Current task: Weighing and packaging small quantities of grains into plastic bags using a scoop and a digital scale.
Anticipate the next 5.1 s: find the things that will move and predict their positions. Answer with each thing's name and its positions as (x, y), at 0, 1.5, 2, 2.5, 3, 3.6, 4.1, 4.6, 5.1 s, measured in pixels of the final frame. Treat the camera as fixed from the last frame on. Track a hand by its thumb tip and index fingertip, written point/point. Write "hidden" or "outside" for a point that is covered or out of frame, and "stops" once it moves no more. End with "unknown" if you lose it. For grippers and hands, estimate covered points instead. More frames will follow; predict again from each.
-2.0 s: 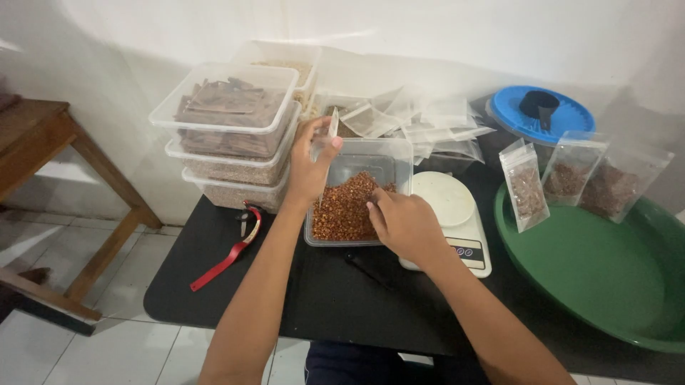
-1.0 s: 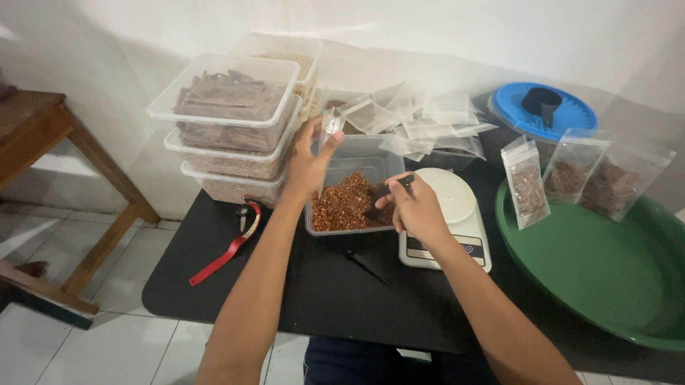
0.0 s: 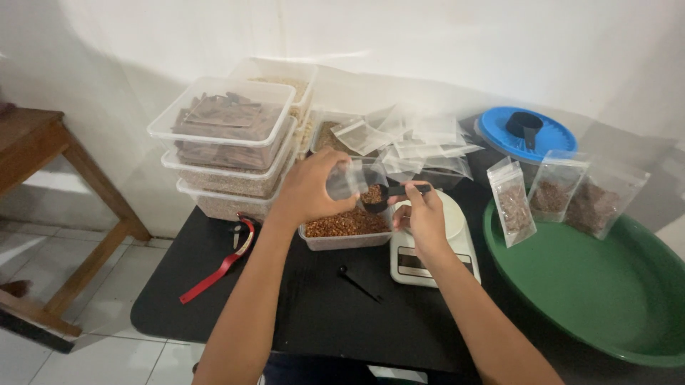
small clear zip bag: (345, 184) (351, 195) (352, 193) (352, 190) (351, 188) (351, 188) (333, 161) (310, 177) (318, 171)
large black measuring scoop: (385, 195) (385, 188) (389, 186) (388, 183) (386, 180) (381, 173) (399, 165) (359, 201) (357, 208)
left hand: (362, 202)/(350, 164) (370, 216)/(350, 188) (374, 212)/(358, 172) (372, 207)/(362, 170) (370, 205)/(357, 157) (373, 197)/(354, 158) (353, 170)/(343, 135) (287, 144)/(323, 142) (300, 143)/(331, 130)
right hand: (410, 187)/(401, 186) (398, 189)/(390, 186) (399, 191)/(394, 184) (396, 193)/(393, 185) (394, 193)/(392, 184) (390, 194)/(384, 178) (410, 187)/(404, 173) (359, 205)/(361, 197) (354, 199)/(356, 215)

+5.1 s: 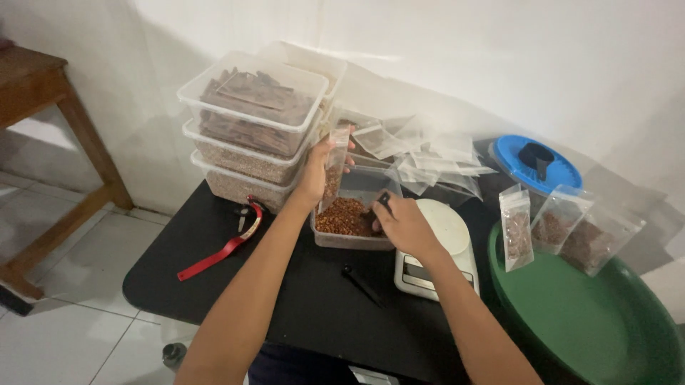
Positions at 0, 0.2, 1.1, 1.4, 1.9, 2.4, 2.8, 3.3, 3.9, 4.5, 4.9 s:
small clear zip bag: (335, 168) (336, 170) (368, 178) (371, 192) (373, 194) (371, 187) (368, 178) (338, 167) (378, 187) (401, 201) (459, 221)
large black measuring scoop: (376, 211) (376, 212) (407, 194) (416, 189) (409, 189) (400, 182) (395, 168) (378, 208) (378, 217) (377, 226) (377, 226)
left hand: (324, 137)/(354, 129) (326, 138)/(353, 131) (398, 196)/(384, 153) (391, 215)/(379, 178) (393, 216)/(378, 178) (394, 205)/(375, 165) (392, 190)/(372, 149) (325, 119)/(367, 126) (387, 154)/(386, 158) (425, 187)/(408, 193) (490, 233)/(482, 214)
right hand: (374, 201)/(373, 218) (381, 200)/(370, 207) (436, 188)/(422, 185) (446, 184)/(434, 181) (428, 189)/(420, 185) (413, 193)/(409, 183) (406, 191)/(404, 176) (390, 203)/(391, 195) (387, 196)/(385, 203) (427, 199)/(437, 191) (493, 222)/(490, 220)

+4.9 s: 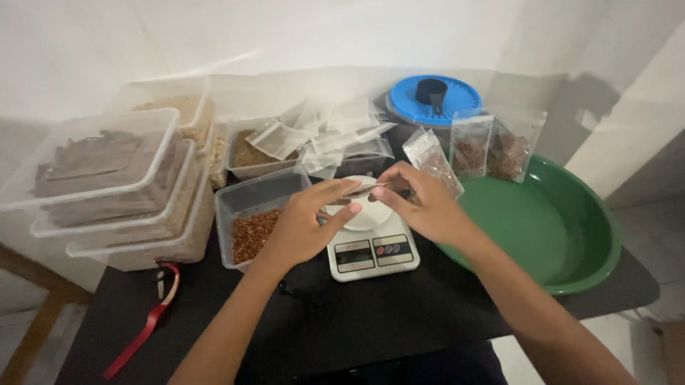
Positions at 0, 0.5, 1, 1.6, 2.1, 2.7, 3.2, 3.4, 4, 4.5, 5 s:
small clear zip bag: (356, 196) (360, 191) (359, 198) (357, 196) (357, 196) (357, 196) (357, 196) (357, 196) (371, 203) (308, 238) (222, 180)
left hand: (364, 207)/(362, 185) (362, 213)/(365, 193) (357, 230)/(348, 214) (340, 226)/(334, 210) (346, 228)/(336, 217) (349, 229)/(341, 215) (346, 223)/(337, 212) (345, 222)/(334, 211) (348, 228)/(339, 189) (308, 255)/(327, 185) (220, 189)/(228, 165)
right hand: (374, 189)/(378, 186) (375, 205)/(376, 191) (380, 224)/(383, 202) (402, 214)/(393, 199) (399, 223)/(389, 204) (393, 220)/(385, 196) (384, 234)/(374, 202) (383, 237)/(372, 205) (393, 179)/(393, 173) (323, 188)/(316, 181) (304, 305)/(311, 288)

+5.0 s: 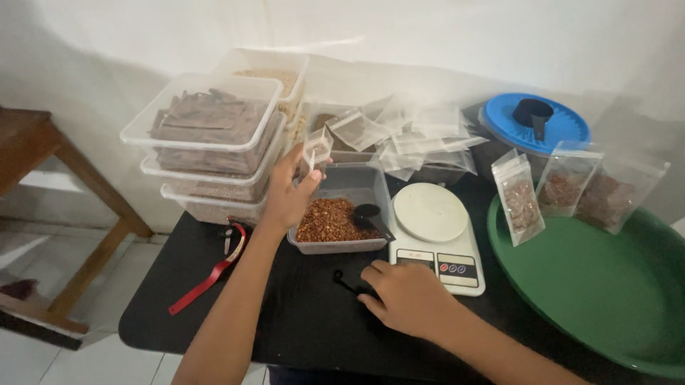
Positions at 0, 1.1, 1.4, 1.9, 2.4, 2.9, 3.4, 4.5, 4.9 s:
small clear zip bag: (315, 158) (321, 177) (323, 177) (324, 178) (325, 184) (336, 194) (328, 187) (323, 184) (329, 192)
small thin black measuring spoon: (353, 288) (351, 207) (355, 216) (362, 213) (373, 198) (375, 195) (370, 196) (377, 209) (383, 181)
left hand: (319, 168)/(328, 146) (342, 190)/(324, 150) (344, 194)/(328, 151) (344, 194)/(328, 155) (343, 204)/(329, 162) (350, 218)/(339, 175) (344, 206)/(328, 169) (339, 206)/(320, 167) (343, 215)/(328, 174)
right hand: (363, 298)/(372, 284) (354, 201)/(357, 201) (354, 214)/(353, 216) (359, 213)/(353, 216) (393, 189)/(386, 188) (383, 189)/(381, 186) (395, 185)/(387, 185) (374, 203)/(368, 200) (406, 175)/(400, 171)

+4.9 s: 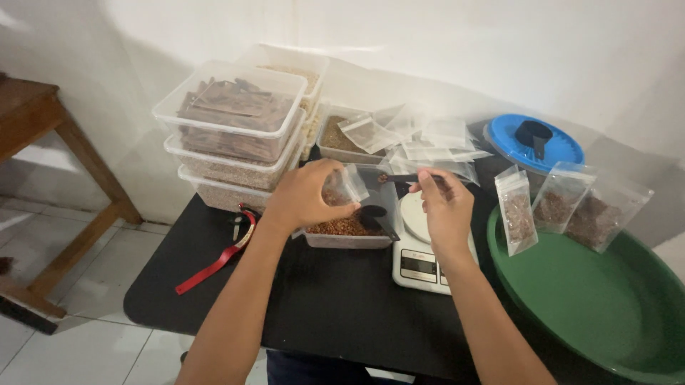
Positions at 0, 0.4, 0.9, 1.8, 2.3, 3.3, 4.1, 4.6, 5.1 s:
small clear zip bag: (341, 188) (342, 189) (323, 183) (434, 232) (474, 240) (443, 212) (442, 217) stops
small thin black measuring spoon: (404, 179) (381, 187) (385, 217) hidden hidden hidden hidden hidden hidden
left hand: (357, 210)/(344, 171) (357, 209)/(345, 170) (319, 157)/(343, 145) (469, 233)/(482, 208) (488, 265)/(500, 220) (446, 232)/(445, 195) (453, 217)/(446, 187) (420, 220)/(416, 201) (442, 245)/(434, 218)
right hand: (420, 177)/(414, 172) (384, 192)/(381, 185) (377, 207)/(376, 203) (473, 224)/(466, 202) (521, 214)/(523, 212) (488, 230)/(492, 222) (497, 242)/(496, 225) (500, 230)/(494, 223) (487, 237)/(479, 217)

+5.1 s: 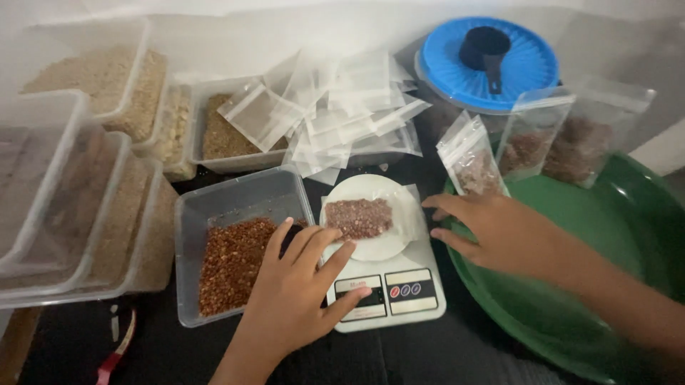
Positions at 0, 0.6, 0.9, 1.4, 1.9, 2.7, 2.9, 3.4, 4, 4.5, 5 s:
small clear zip bag: (367, 218) (367, 218) (367, 218) (397, 224) (287, 364) (178, 235) (183, 236) (173, 233) (188, 241) (187, 245) (201, 249)
small thin black measuring spoon: hidden hidden hidden hidden hidden hidden hidden (271, 277) (287, 266) (288, 262) (283, 234)
left hand: (368, 290)/(353, 246) (362, 280)/(347, 243) (361, 283)/(344, 244) (370, 292)/(351, 245) outside/(320, 266) (201, 273)/(165, 202) (203, 268)/(170, 205) (199, 267)/(158, 202) (221, 276)/(174, 213) (217, 277)/(177, 221) (228, 290)/(198, 233)
right hand: (435, 237)/(423, 205) (433, 262)/(423, 210) (427, 251)/(416, 212) (459, 209)/(442, 202) (344, 367)/(321, 365) (288, 275)/(303, 263) (271, 265)/(298, 259) (252, 285)/(254, 276) (269, 266)/(289, 284) (278, 239)/(284, 264) (306, 218)/(305, 239)

